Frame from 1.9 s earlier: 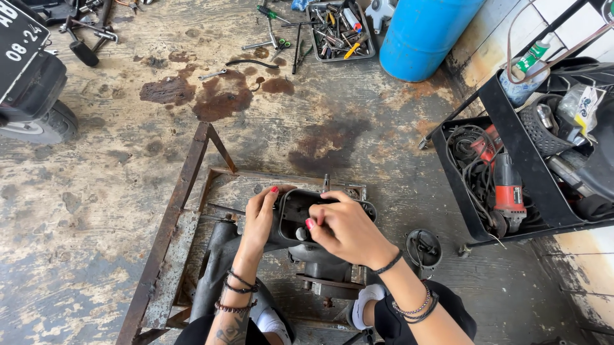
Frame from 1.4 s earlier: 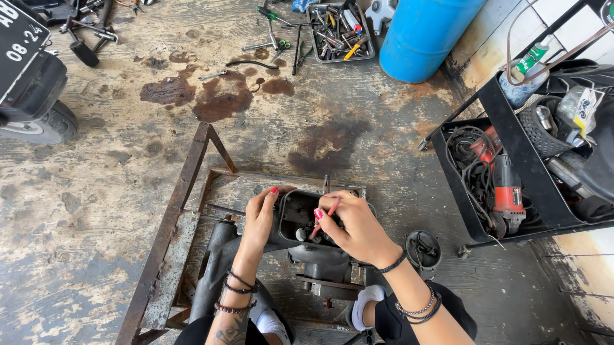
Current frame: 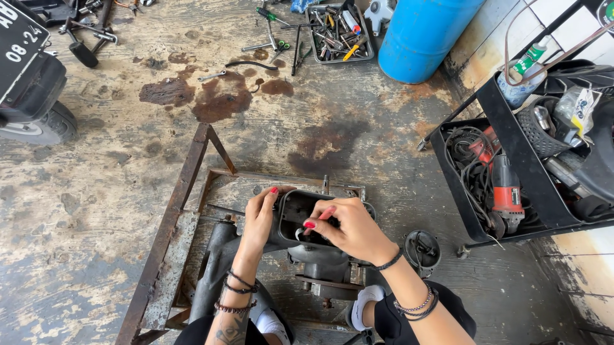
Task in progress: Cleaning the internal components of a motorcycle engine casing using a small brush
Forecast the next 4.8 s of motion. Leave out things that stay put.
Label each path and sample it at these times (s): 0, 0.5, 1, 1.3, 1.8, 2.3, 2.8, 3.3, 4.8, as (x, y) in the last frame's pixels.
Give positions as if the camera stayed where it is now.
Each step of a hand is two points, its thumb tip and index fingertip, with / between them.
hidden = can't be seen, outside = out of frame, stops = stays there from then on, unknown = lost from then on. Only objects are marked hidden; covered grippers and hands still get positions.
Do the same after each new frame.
right hand: (304, 218)/(315, 230) (308, 215)/(318, 227) (308, 214)/(318, 227) (309, 210)/(316, 227) (310, 215)/(317, 230) (320, 207)/(327, 228) (316, 208)/(321, 225) (315, 212)/(322, 231) (321, 209)/(324, 232)

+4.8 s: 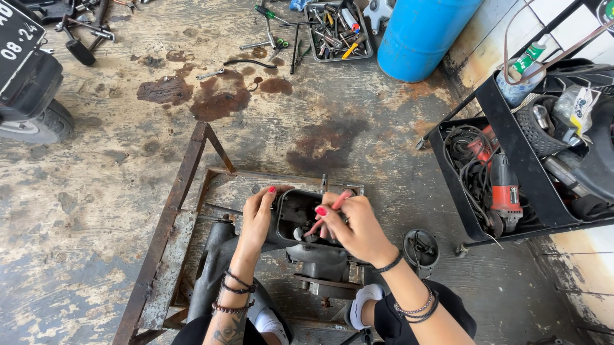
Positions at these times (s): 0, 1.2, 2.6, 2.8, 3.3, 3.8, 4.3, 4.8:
small pink brush: (327, 214) (331, 211) (328, 211) (331, 208) stops
right hand: (319, 208)/(323, 232) (323, 203)/(325, 226) (322, 205)/(320, 226) (326, 201)/(323, 222) (326, 199)/(324, 220) (332, 196)/(329, 220) (332, 197)/(331, 222) (329, 203)/(325, 223)

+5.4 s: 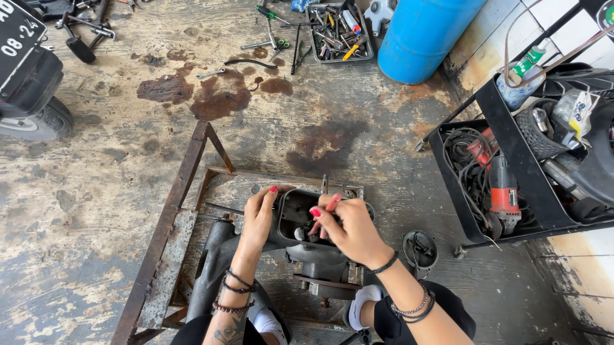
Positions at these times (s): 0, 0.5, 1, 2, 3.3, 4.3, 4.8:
small pink brush: (325, 214) (338, 207) (332, 211) (323, 218) (324, 218) (318, 214) (318, 209)
right hand: (316, 208)/(315, 227) (332, 200)/(328, 221) (328, 202)/(324, 223) (315, 211)/(319, 234) (316, 209)/(317, 230) (311, 208)/(303, 226) (318, 201)/(303, 217)

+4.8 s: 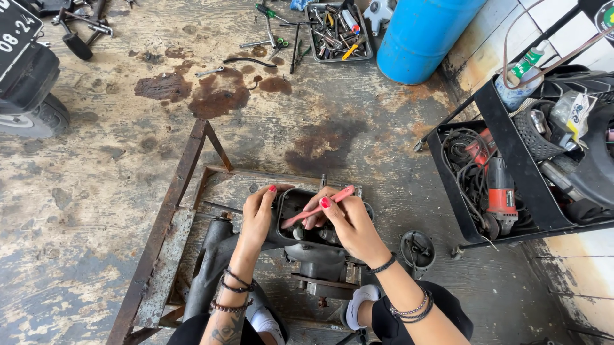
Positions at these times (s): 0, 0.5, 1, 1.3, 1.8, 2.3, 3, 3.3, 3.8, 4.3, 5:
right hand: (318, 200)/(302, 216) (310, 205)/(297, 220) (308, 203)/(305, 221) (319, 198)/(306, 208) (315, 203)/(305, 218) (315, 203)/(305, 220) (317, 201)/(308, 213) (310, 202)/(306, 217) (307, 214)/(298, 220) (311, 210)/(304, 223) (312, 203)/(300, 213)

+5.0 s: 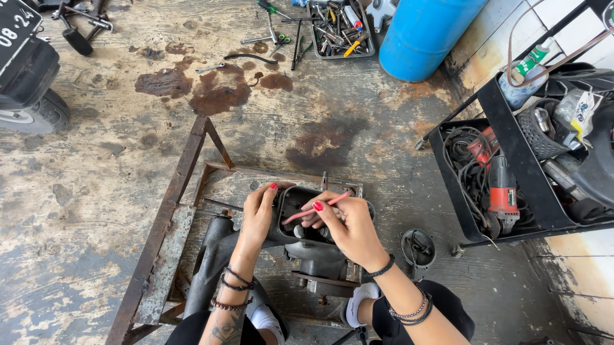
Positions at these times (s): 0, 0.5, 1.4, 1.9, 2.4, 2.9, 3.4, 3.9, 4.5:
right hand: (313, 201)/(302, 211) (311, 204)/(300, 215) (303, 208)/(292, 219) (311, 204)/(301, 218) (306, 207)/(295, 220) (310, 204)/(299, 217) (303, 210)/(291, 220) (301, 213)/(293, 222) (308, 209)/(297, 216)

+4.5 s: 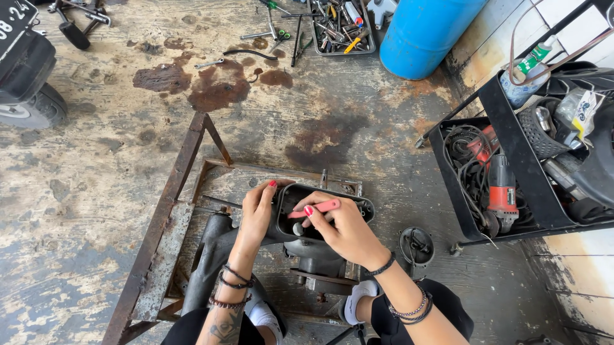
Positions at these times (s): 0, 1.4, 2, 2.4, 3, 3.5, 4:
small pink brush: (314, 209) (326, 178) (338, 173) (349, 170) (356, 167) (341, 178) (322, 190)
right hand: (308, 208)/(297, 214) (326, 174)/(321, 177) (333, 166)/(335, 171) (347, 164)/(341, 160) (356, 156)/(353, 143) (333, 176)/(329, 157) (321, 182)/(319, 185)

